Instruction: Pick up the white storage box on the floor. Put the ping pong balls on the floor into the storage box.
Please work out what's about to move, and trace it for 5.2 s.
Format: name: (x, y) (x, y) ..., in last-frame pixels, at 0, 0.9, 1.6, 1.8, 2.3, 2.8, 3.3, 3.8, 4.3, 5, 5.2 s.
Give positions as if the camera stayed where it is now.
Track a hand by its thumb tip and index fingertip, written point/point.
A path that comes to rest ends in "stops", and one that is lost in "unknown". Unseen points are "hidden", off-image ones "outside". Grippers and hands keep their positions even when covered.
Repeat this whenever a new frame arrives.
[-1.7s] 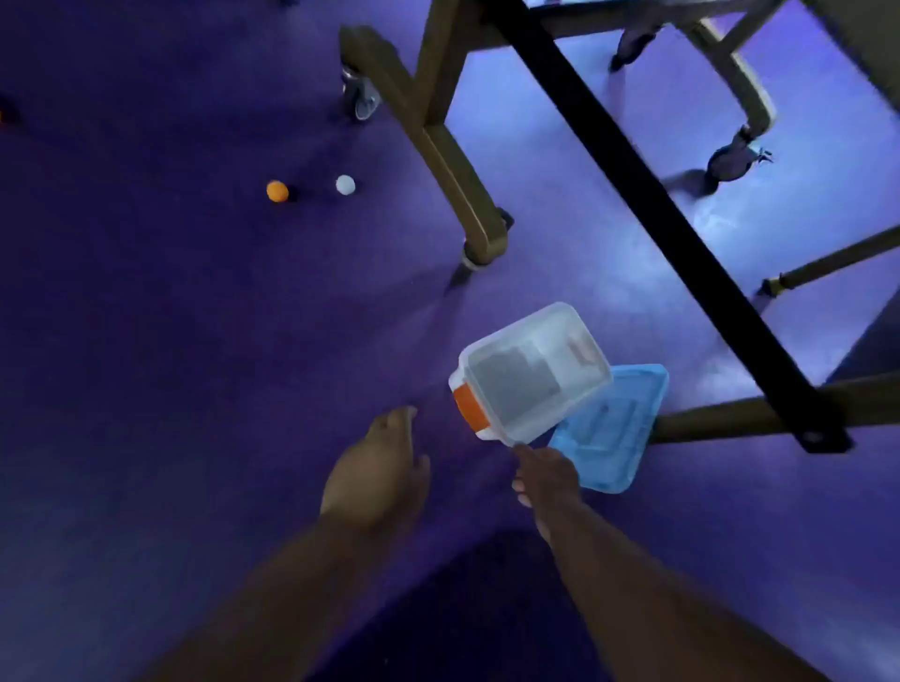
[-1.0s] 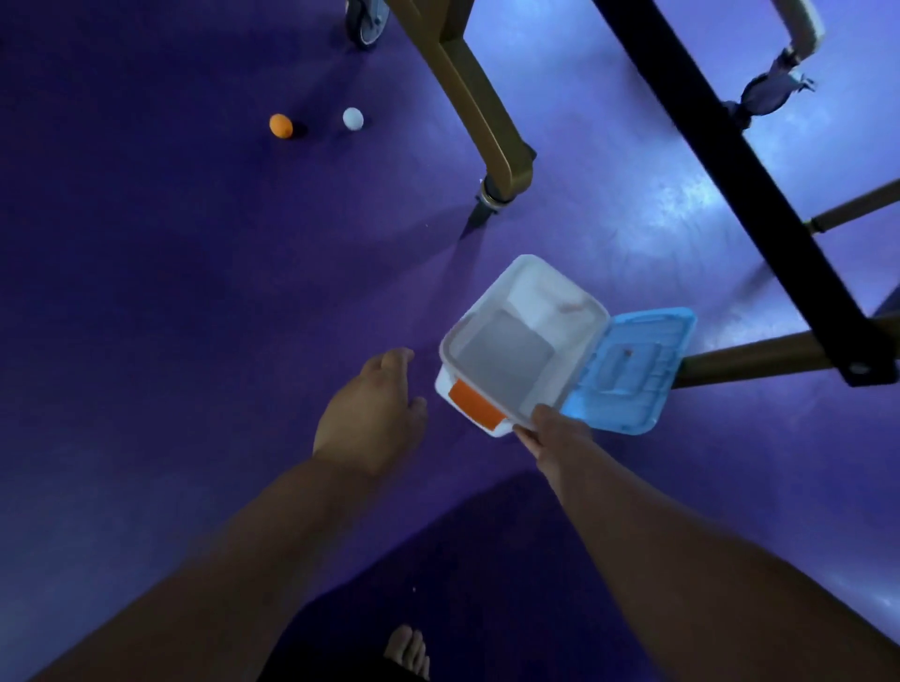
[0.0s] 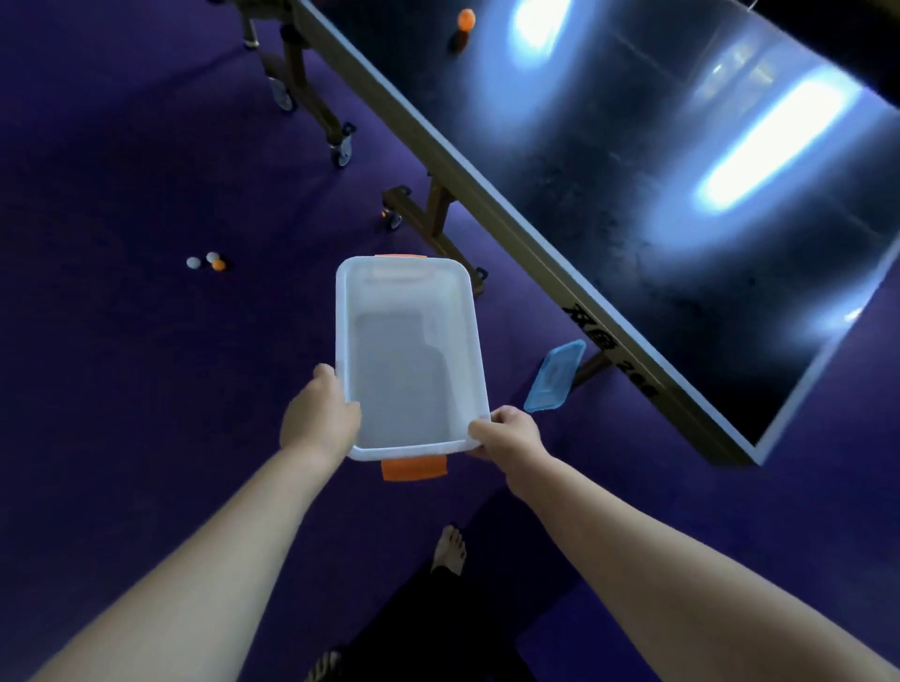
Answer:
white storage box with orange latches: (409, 357) outside hidden hidden hidden hidden hidden hidden hidden hidden hidden
left hand: (336, 402)/(331, 394) outside outside outside unknown
right hand: (477, 432)/(478, 429) outside outside outside unknown

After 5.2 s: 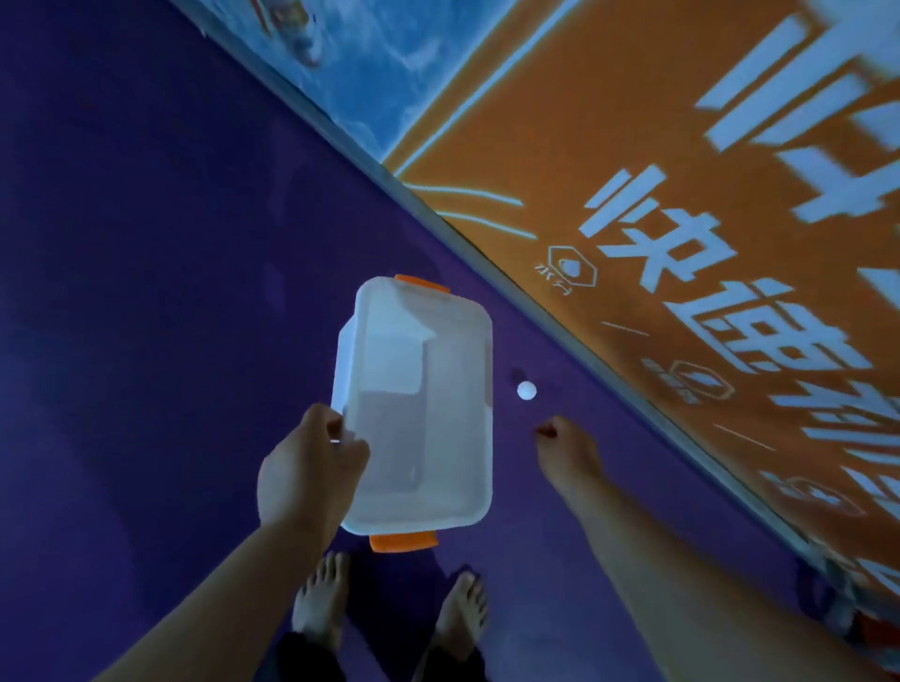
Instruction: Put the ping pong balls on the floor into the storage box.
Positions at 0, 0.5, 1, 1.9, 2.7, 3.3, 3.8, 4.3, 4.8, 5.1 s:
white storage box with orange latches: (416, 406) (420, 382) (419, 357) hidden hidden hidden hidden hidden hidden hidden
white ping pong ball: (526, 389) (517, 391) (447, 339) hidden hidden hidden hidden hidden hidden hidden
left hand: (346, 430)/(340, 425) (384, 411)/(374, 404) (368, 392)/(356, 384) unknown
right hand: (539, 433)/(532, 443) (519, 394)/(517, 379) (431, 344)/(444, 326) unknown

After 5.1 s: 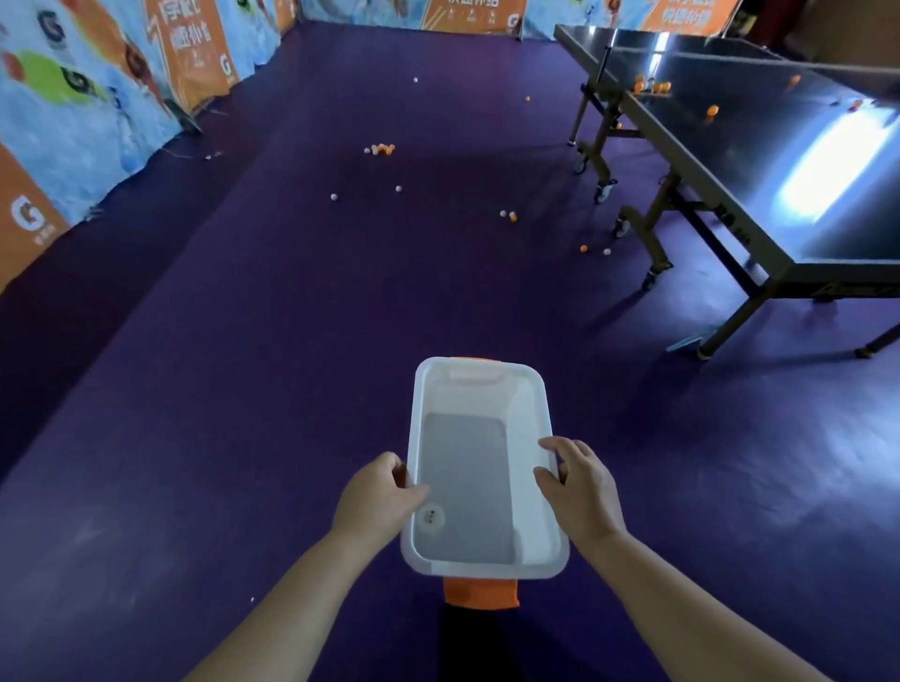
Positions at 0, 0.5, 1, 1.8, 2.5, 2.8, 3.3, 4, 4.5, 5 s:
white storage box with orange latches: (482, 468) (524, 289) (534, 183) (586, 141) (585, 118) (582, 129) (569, 170) (560, 208) stops
white ping pong ball: (432, 516) (530, 332) (537, 221) (579, 155) (587, 121) (583, 131) (569, 169) (564, 210) (562, 224) (561, 221)
white ping pong ball: (606, 252) (606, 252) (606, 252) (606, 252) (606, 252) (606, 252) (606, 252) hidden hidden (579, 209)
orange ping pong ball: (584, 249) (584, 249) (584, 249) (584, 249) (584, 249) (584, 249) (584, 249) (584, 249) (579, 247) (576, 207)
left hand: (421, 488)/(402, 489) (489, 295)/(475, 295) (506, 178)/(497, 180) (566, 131)/(565, 129) (569, 109)/(569, 108) (568, 119)/(568, 119) (558, 165)/(557, 163) (550, 206)/(547, 203) stops
right hand: (541, 468)/(539, 441) (564, 279)/(556, 272) (566, 180)/(563, 177) (610, 137)/(607, 137) (617, 119)/(621, 116) (618, 135)/(617, 134) (602, 188)/(600, 191) (594, 246)/(595, 242) (577, 237)/(581, 240) (572, 201)/(574, 204)

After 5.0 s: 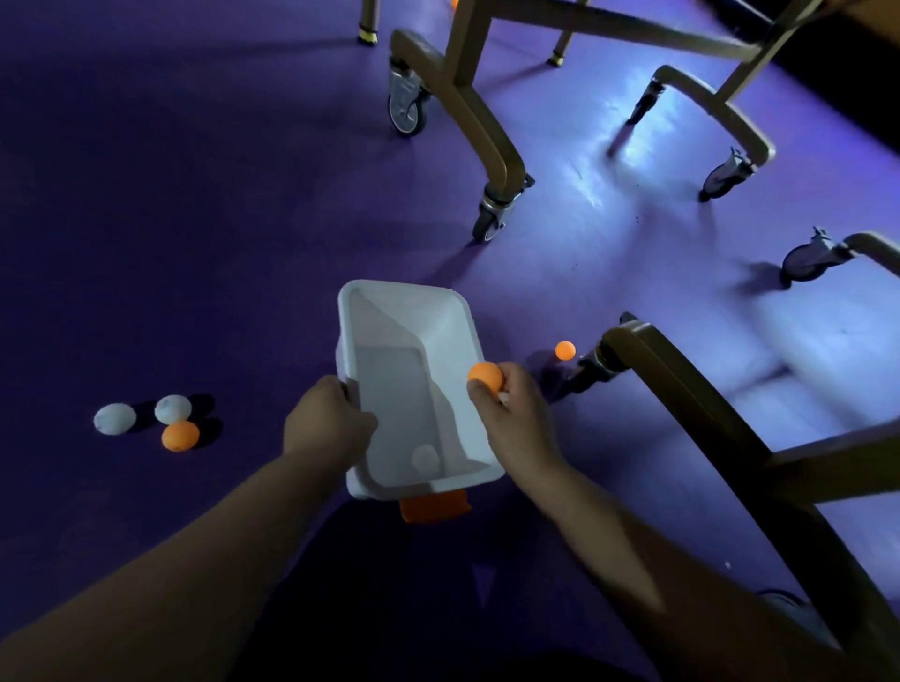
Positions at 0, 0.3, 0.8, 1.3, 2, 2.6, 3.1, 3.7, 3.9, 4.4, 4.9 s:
white storage box with orange latches: (415, 389) (413, 390) (376, 380) (385, 380) (384, 377) (338, 367) (309, 335) (281, 327) stops
white ping pong ball: (426, 460) (434, 442) (391, 405) (332, 364) (367, 348) (345, 336) (306, 334) (301, 324) stops
white ping pong ball: (502, 398) (409, 354) (332, 351) (328, 338) (331, 338) (304, 335) (290, 320) (262, 314) stops
orange ping pong ball: (485, 377) (388, 349) (363, 342) (353, 351) (387, 358) (337, 358) (295, 353) (280, 339) stops
orange ping pong ball: (565, 350) (565, 350) (565, 350) (545, 343) (514, 333) (344, 421) (291, 387) (229, 360) stops
orange ping pong ball: (180, 436) (180, 436) (180, 436) (180, 436) (180, 436) (180, 436) (123, 443) (42, 454) outside (126, 333) (295, 374)
white ping pong ball: (173, 409) (173, 409) (173, 409) (173, 409) (173, 409) (173, 409) (173, 409) (184, 362) (189, 344) (202, 290) (304, 332)
white ping pong ball: (114, 419) (114, 419) (114, 419) (114, 419) (114, 419) (114, 419) (114, 419) (114, 419) (114, 419) (114, 419) (164, 376)
left hand: (368, 414)/(352, 405) (359, 423)/(350, 415) (326, 416)/(315, 415) (331, 400)/(320, 395) (333, 395)/(323, 386) (268, 371)/(254, 385) (195, 446)/(185, 405) (55, 443)/(11, 439) outside (118, 329)/(72, 314) (134, 394)/(111, 355)
right hand: (471, 380)/(482, 382) (478, 337)/(499, 324) (512, 374)/(522, 371) (546, 349)/(547, 335) (508, 324)/(521, 329) (382, 332)/(385, 298) (349, 302)/(348, 280) (105, 390)/(98, 353) (136, 419)/(139, 386) (184, 310)/(198, 268) (328, 325)/(322, 302)

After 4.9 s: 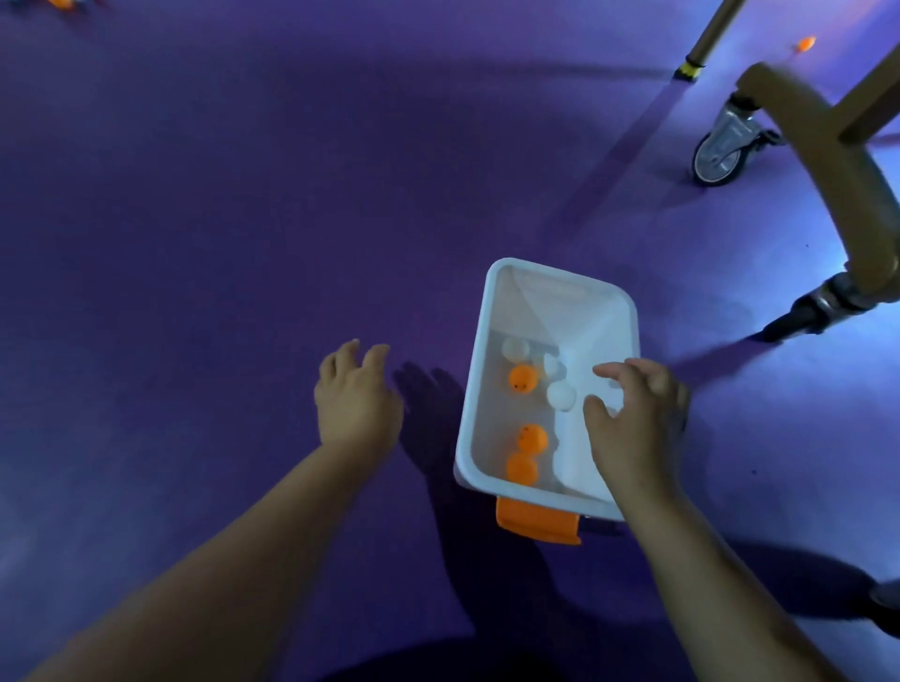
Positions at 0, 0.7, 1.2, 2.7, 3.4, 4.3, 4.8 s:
white storage box with orange latches: (551, 391) (551, 388) (464, 343) hidden hidden outside outside
white ping pong ball: (550, 366) (553, 365) (482, 318) hidden hidden outside outside
white ping pong ball: (515, 349) (472, 328) (438, 311) hidden hidden outside outside
orange ping pong ball: (523, 378) (538, 381) (464, 343) hidden hidden outside outside
orange ping pong ball: (522, 468) (542, 475) (480, 417) hidden hidden outside outside
orange ping pong ball: (532, 439) (515, 424) (401, 425) hidden hidden outside outside
white ping pong ball: (561, 395) (541, 404) (448, 365) hidden hidden outside outside
white ping pong ball: (405, 377) (516, 352) (426, 340) hidden hidden outside outside
left hand: (379, 388)/(375, 341) (539, 335)/(533, 307) (364, 338)/(372, 301) unknown
right hand: (594, 400)/(597, 370) (615, 389)/(640, 345) (547, 320)/(561, 287) unknown

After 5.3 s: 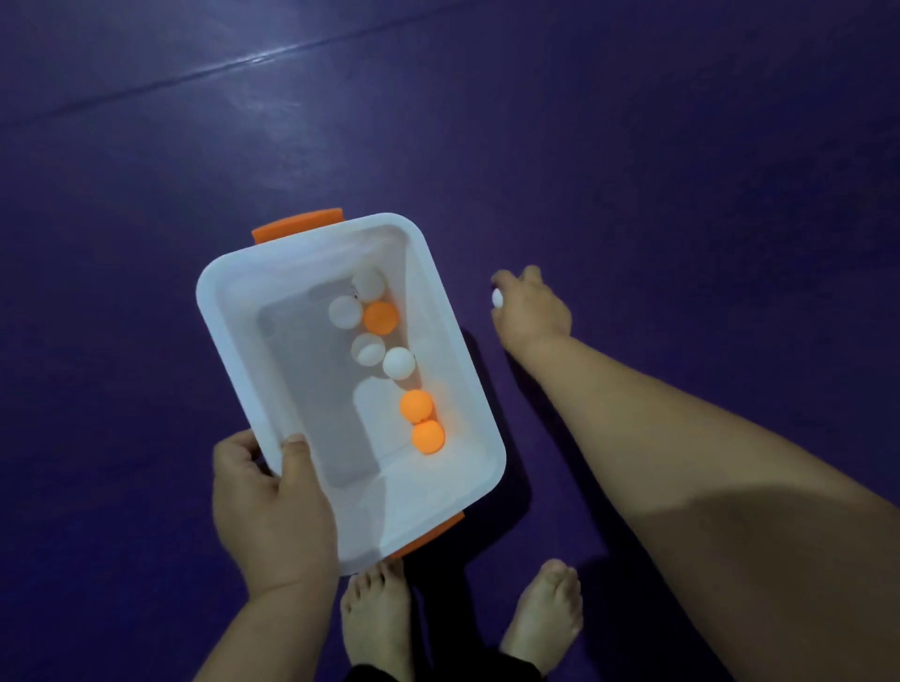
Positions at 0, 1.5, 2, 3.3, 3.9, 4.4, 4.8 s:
white storage box with orange latches: (352, 389) hidden outside outside stops
white ping pong ball: (368, 284) outside outside outside stops
white ping pong ball: (345, 312) outside outside outside stops
orange ping pong ball: (380, 316) outside outside outside stops
orange ping pong ball: (427, 436) hidden outside hidden outside stops
orange ping pong ball: (416, 405) hidden outside hidden outside stops
white ping pong ball: (398, 363) outside outside hidden outside stops
white ping pong ball: (367, 349) outside outside outside stops
white ping pong ball: (499, 298) hidden outside hidden outside stops

